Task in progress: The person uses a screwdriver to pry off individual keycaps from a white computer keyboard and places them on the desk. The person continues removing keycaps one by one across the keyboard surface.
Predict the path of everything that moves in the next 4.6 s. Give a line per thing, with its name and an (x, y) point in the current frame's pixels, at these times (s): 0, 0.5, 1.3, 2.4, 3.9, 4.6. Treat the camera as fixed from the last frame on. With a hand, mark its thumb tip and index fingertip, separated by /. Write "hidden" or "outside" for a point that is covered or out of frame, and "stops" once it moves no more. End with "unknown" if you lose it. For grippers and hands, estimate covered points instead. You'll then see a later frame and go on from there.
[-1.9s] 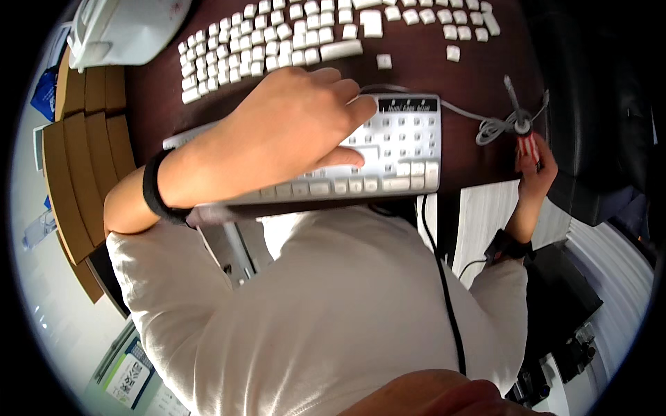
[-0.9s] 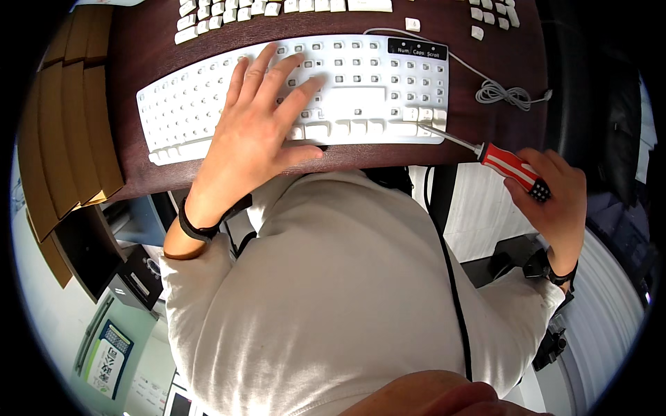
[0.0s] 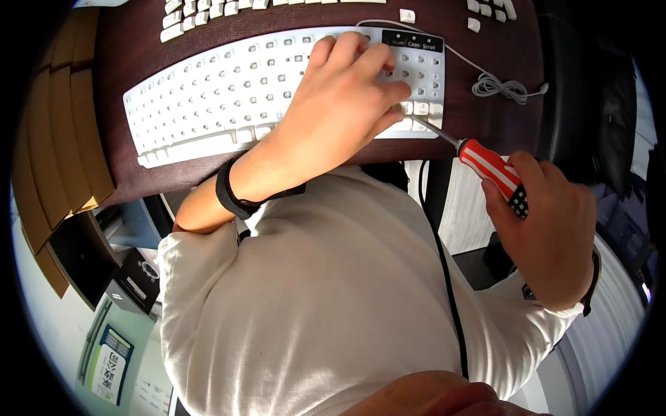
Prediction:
screwdriver with flag-pattern handle: (482, 161) (493, 155) (489, 153) (511, 124) (493, 158) (474, 162)
small white keycap: (406, 107) (405, 107) (405, 99) hidden (478, 20) (478, 20)
left hand: (391, 115)/(402, 93) (399, 115)/(404, 100) (392, 105)/(393, 92) (478, 23)/(467, 9) (405, 115)/(410, 93) (410, 114)/(404, 97)
right hand: (497, 186)/(515, 167) (499, 177)/(516, 154) (490, 167)/(500, 150) (511, 135)/(509, 118) (498, 175)/(512, 155) (484, 188)/(511, 194)

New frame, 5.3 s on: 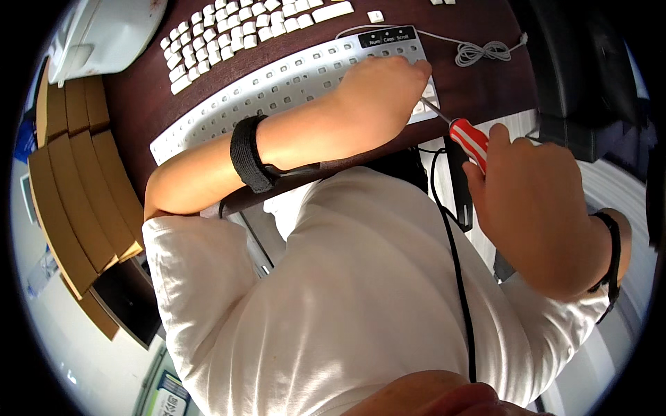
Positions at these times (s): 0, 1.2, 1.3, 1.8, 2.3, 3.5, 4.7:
screwdriver with flag-pattern handle: (470, 140) (479, 148) (480, 149) (488, 138) (492, 141) (532, 67) (524, 64)
small white keycap: hidden hidden hidden (417, 93) (419, 94) (472, 11) (466, 1)
left hand: (409, 96)/(407, 86) (412, 97)/(409, 88) (411, 98)/(409, 88) (413, 97)/(411, 83) (418, 97)/(414, 85) (462, 6)/outside (457, 2)/outside
right hand: (481, 174)/(503, 162) (489, 176)/(494, 145) (488, 176)/(493, 145) (513, 168)/(514, 136) (507, 171)/(508, 138) (525, 79)/(524, 66) (518, 79)/(518, 66)

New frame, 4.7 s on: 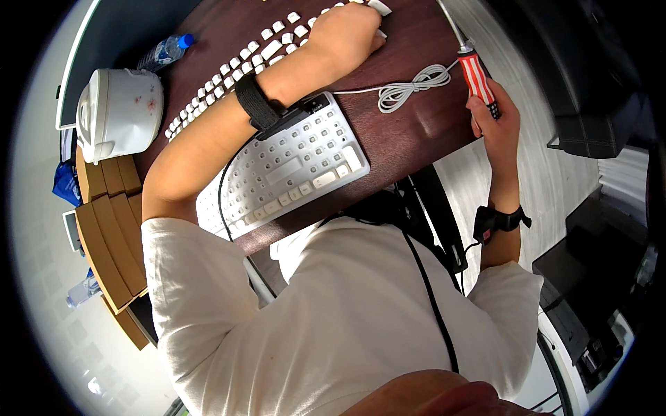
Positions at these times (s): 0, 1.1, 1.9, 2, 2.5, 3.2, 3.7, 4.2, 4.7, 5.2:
screwdriver with flag-pattern handle: (473, 75) (449, 151) (433, 192) (431, 194) (423, 199) (426, 196) (528, 132) (491, 54) (484, 59) (481, 59)
tall white Enter keycap: (352, 158) (352, 158) (352, 158) (352, 158) (356, 159) (357, 160) (358, 167) (407, 28) (410, 39) (411, 38)
left hand: (382, 37)/(367, 31) (326, 184)/(318, 158) (360, 172)/(350, 145) (360, 172)/(350, 146) (361, 171)/(361, 143) (360, 172)/(359, 144) (358, 178)/(358, 156) (403, 41)/(402, 18) (407, 49)/(410, 23) (403, 41)/(406, 20)
right hand: (468, 96)/(469, 79) (465, 167)/(463, 139) (440, 209)/(442, 187) (437, 210)/(439, 188) (419, 213)/(425, 191) (423, 208)/(426, 188) (521, 148)/(512, 126) (489, 68)/(478, 65) (481, 74)/(474, 62) (479, 73)/(473, 61)

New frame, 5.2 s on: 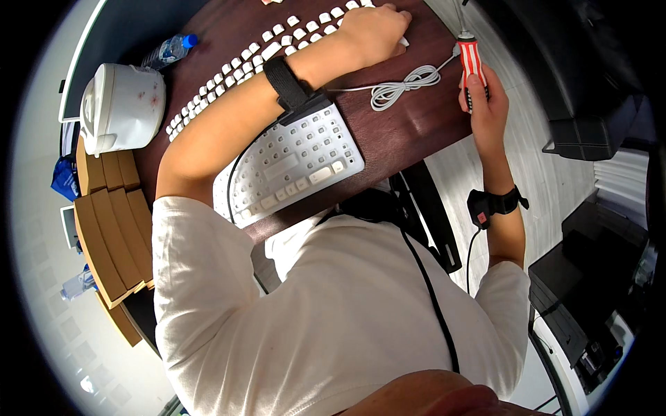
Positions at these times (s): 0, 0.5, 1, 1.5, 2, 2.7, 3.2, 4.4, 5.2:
screwdriver with flag-pattern handle: (470, 59) (462, 67) (420, 170) (412, 186) (415, 187) (423, 188) (425, 195) (456, 165) (464, 87)
wide white zero keycap: (321, 175) (321, 175) (321, 175) (321, 175) (323, 173) (319, 171) hidden (354, 107) (358, 71)
small white keycap: (338, 166) (338, 166) (338, 166) (338, 166) (338, 166) (338, 166) (348, 162) (360, 99) (392, 46)
left hand: (397, 44)/(400, 24) (326, 141)/(328, 109) (326, 182)/(318, 164) (330, 176)/(319, 163) (330, 177)/(318, 165) (328, 177)/(320, 161) (345, 172)/(337, 162) (358, 116)/(345, 102) (386, 51)/(373, 40)
right hand: (468, 73)/(463, 62) (464, 84)/(459, 71) (438, 183)/(431, 158) (429, 203)/(425, 175) (417, 201)/(417, 178) (426, 202)/(426, 181) (433, 211)/(433, 186) (450, 173)/(455, 153) (457, 104)/(455, 83)

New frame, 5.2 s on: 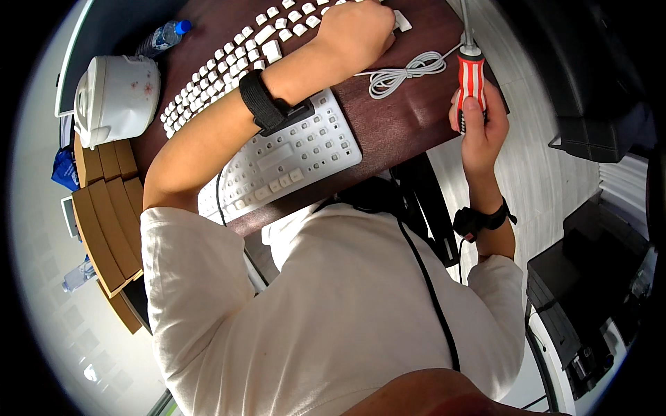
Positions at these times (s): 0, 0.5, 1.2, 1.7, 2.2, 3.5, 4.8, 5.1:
screwdriver with flag-pattern handle: (471, 78) (472, 78) (460, 80) (459, 80) (444, 82) (189, 231) (189, 227) (179, 210)
wide white zero keycap: (357, 57) (359, 39) (369, 43) (360, 46) stops
left hand: (389, 36)/(375, 23) (356, 46)/(357, 22) (367, 52)/(357, 41) (321, 72)/(307, 57) (209, 231)/(186, 209) (201, 230)/(195, 223) stops
right hand: (464, 96)/(462, 73) (466, 95)/(461, 74) (457, 98)/(453, 79) (453, 98)/(453, 77) (450, 101)/(448, 80) (192, 235)/(181, 224) (189, 231)/(181, 217) (177, 213)/(170, 200)

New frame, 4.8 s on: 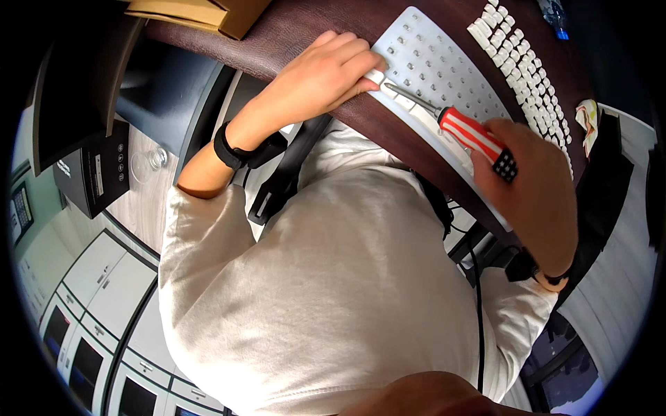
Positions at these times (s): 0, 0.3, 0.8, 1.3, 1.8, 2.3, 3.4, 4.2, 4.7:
screwdriver with flag-pattern handle: (465, 129) (475, 98) (475, 74) (471, 82) (466, 87) (462, 90) (497, 145) (499, 161) (479, 125)
white Ctrl keycap: (375, 77) (372, 75) (372, 75) (373, 78) (372, 76) (367, 76) (463, 40) (475, 42) (475, 42)
left hand: (377, 87)/(379, 67) (378, 94)/(378, 68) (378, 92)/(376, 67) (375, 93)/(374, 69) (372, 90)/(373, 67) (366, 91)/(367, 69) (453, 39)/(460, 30) (389, 80)/(406, 58) (375, 104)/(384, 87)
right hand: (480, 151)/(492, 128) (496, 120)/(497, 92) (501, 88)/(486, 63) (476, 102)/(473, 76) (467, 113)/(474, 70) (467, 109)/(481, 86) (493, 156)/(509, 145) (496, 174)/(515, 162) (490, 140)/(507, 125)

